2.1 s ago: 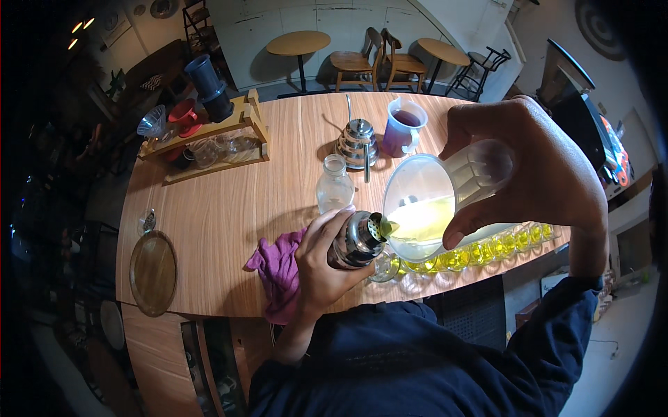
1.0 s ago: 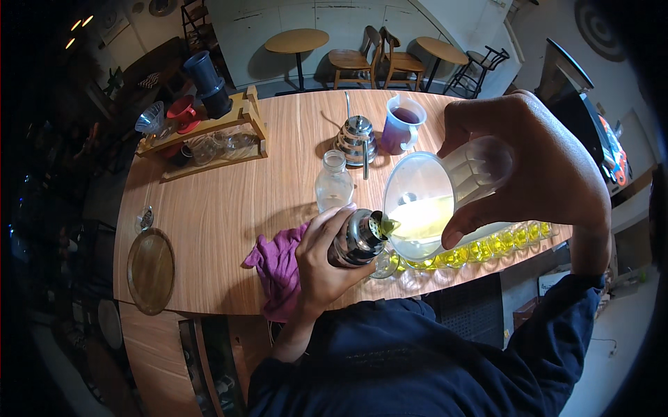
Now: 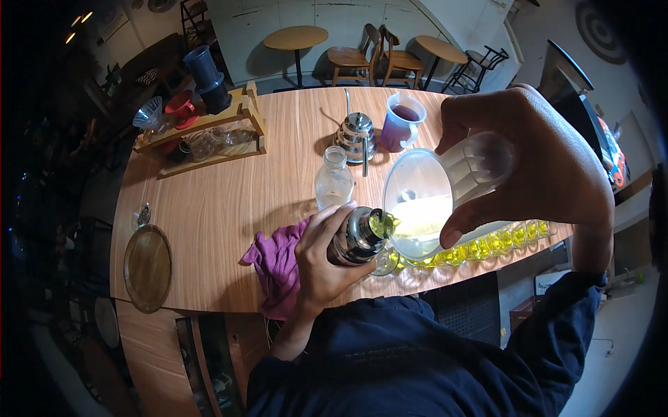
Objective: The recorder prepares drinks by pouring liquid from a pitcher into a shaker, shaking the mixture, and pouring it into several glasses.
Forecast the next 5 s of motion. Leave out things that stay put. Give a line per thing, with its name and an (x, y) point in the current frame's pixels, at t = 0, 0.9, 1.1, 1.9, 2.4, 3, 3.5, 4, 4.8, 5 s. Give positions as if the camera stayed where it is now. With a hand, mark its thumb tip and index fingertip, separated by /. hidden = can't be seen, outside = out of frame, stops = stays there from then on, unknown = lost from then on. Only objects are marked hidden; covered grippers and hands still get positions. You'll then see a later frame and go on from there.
large translucent plastic pitcher: (431, 198) (441, 202) (440, 201) (430, 200) (461, 194) (463, 169) (487, 145) (459, 156) (451, 165) (459, 166)
steel cocktail shaker: (355, 237) (361, 238) (360, 237) (341, 239) (338, 239) (353, 233) (345, 237) (322, 246) (308, 248) (310, 249)
left hand: (372, 252)/(352, 207) (380, 254)/(358, 208) (379, 254)/(357, 207) (375, 256)/(348, 208) (380, 255)/(353, 204) (382, 258)/(351, 204) (375, 263)/(338, 203) (353, 277)/(304, 209) (341, 267)/(287, 213) (339, 272)/(289, 213)
right hand: (454, 224)/(447, 149) (459, 228)/(455, 147) (462, 235)/(447, 155) (382, 265)/(379, 158) (293, 318)/(301, 218) (520, 176)/(527, 123) (526, 123)/(523, 95) (478, 154)/(486, 158) (447, 178)/(473, 160) (404, 202)/(403, 187)

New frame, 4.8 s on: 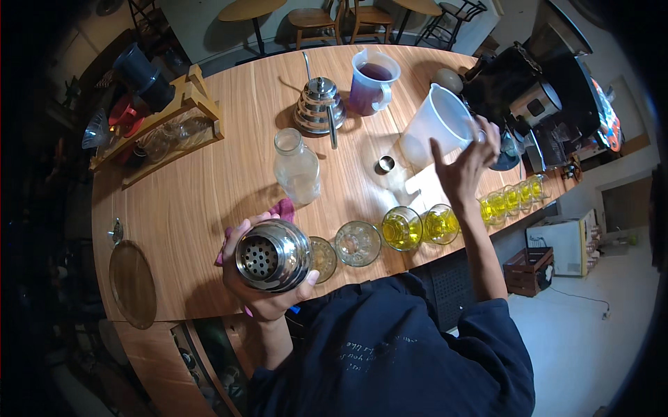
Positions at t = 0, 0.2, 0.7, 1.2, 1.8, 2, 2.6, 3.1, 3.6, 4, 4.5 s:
steel cocktail shaker: (273, 256) (276, 257) (290, 263) (352, 291) (408, 325) (438, 318) (503, 292) (515, 278) (538, 266) (559, 267) (551, 267)
small steel shaker cap: (385, 165) (387, 164) (380, 141) (404, 304) (436, 325) (458, 310) (519, 283) (535, 246) (557, 247) (571, 248) (559, 244)
left hand: (314, 273)/(243, 219) (313, 277)/(244, 219) (329, 289)/(264, 224) (388, 316)/(352, 257) (431, 338)/(402, 299) (445, 326)/(420, 298) (500, 309)/(498, 268) (533, 313)/(511, 250) (511, 286)/(493, 249) (512, 285)/(505, 252) (508, 283)/(502, 255)
right hand: (432, 144)/(462, 123) (384, 171)/(381, 154) (374, 157)/(382, 141) (387, 329)/(396, 308) (431, 374)/(433, 338) (454, 359)/(457, 318) (492, 316)/(528, 280) (524, 283)/(512, 243) (553, 262)/(533, 245) (569, 265)/(561, 245) (560, 259)/(554, 243)

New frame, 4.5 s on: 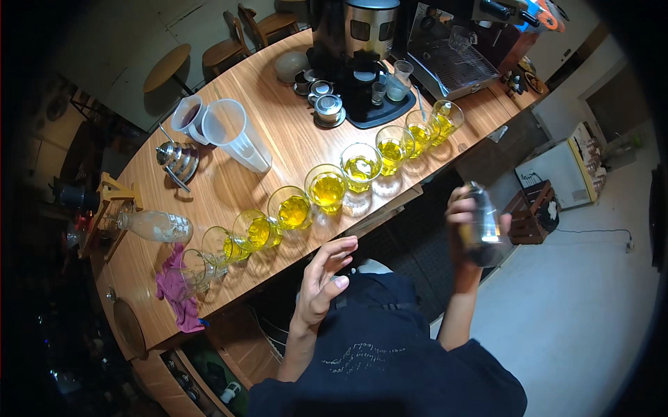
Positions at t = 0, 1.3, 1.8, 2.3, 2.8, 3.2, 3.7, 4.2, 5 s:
steel cocktail shaker: (481, 227) (452, 228) (483, 234) (426, 253) (492, 242) (378, 255) (353, 279) (324, 284) (383, 285)
small steel shaker cap: (474, 191) hidden (473, 196) (476, 191) (480, 184) (439, 204) (371, 235) (324, 250) hidden
left hand: (343, 282)/(351, 241) (349, 288)/(353, 255) (342, 292)/(349, 262) (324, 291)/(331, 263) (315, 296)/(323, 267) (287, 309)/(296, 277) (247, 324)/(259, 296) (224, 330)/(236, 305) (259, 311)/(274, 290)
right hand: (497, 209)/(471, 190) (470, 214)/(445, 208) (506, 221)/(471, 191) (436, 242)/(409, 240) (513, 237)/(476, 184) (398, 237)/(366, 240) (360, 282)/(367, 225) (327, 278)/(331, 242) (394, 272)/(367, 271)

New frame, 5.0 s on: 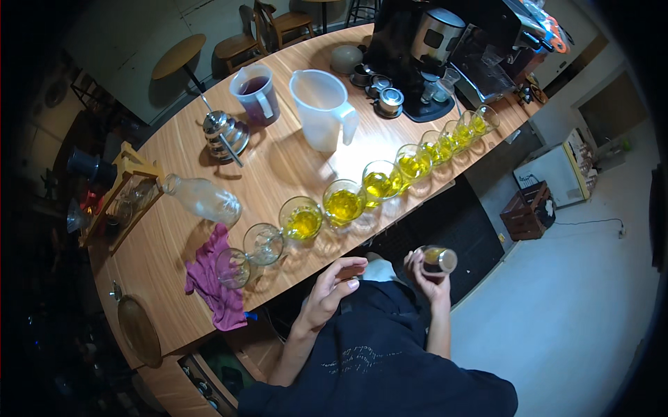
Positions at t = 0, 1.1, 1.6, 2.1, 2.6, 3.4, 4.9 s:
steel cocktail shaker: (437, 262) (510, 199) (496, 211) (452, 249) (288, 331) (332, 298) (352, 256)
small steel shaker cap: hidden (531, 182) (515, 193) (488, 211) (286, 328) (313, 298) (261, 289)
left hand: (357, 283)/(364, 262) (455, 234)/(452, 215) (432, 245)/(430, 223) (393, 290)/(392, 240) (313, 328)/(297, 307) (331, 280)/(328, 283) (271, 268)/(273, 268)
right hand: (446, 249)/(422, 249) (529, 192)/(508, 180) (507, 200)/(490, 193) (449, 267)/(495, 199) (313, 353)/(284, 314) (356, 318)/(298, 254) (347, 262)/(342, 241)

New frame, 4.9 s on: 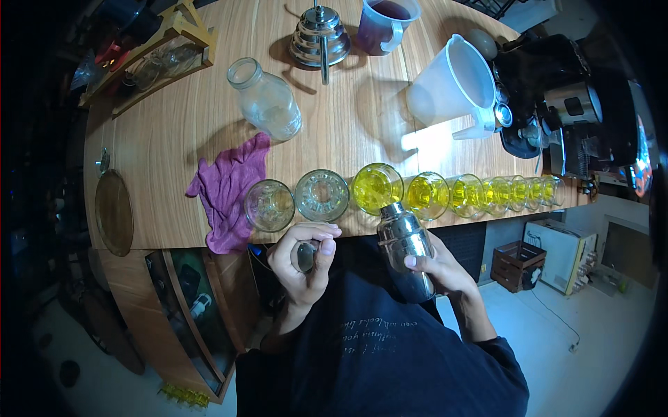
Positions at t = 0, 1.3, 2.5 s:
steel cocktail shaker: (405, 253) (354, 256) (357, 248)
small steel shaker cap: (305, 255) (276, 266) (262, 255)
left hand: (328, 238)/(327, 235) (292, 249)/(296, 250) (280, 243)/(284, 247)
right hand: (405, 264)/(396, 227) (353, 264)/(347, 232) (384, 222)/(334, 231)

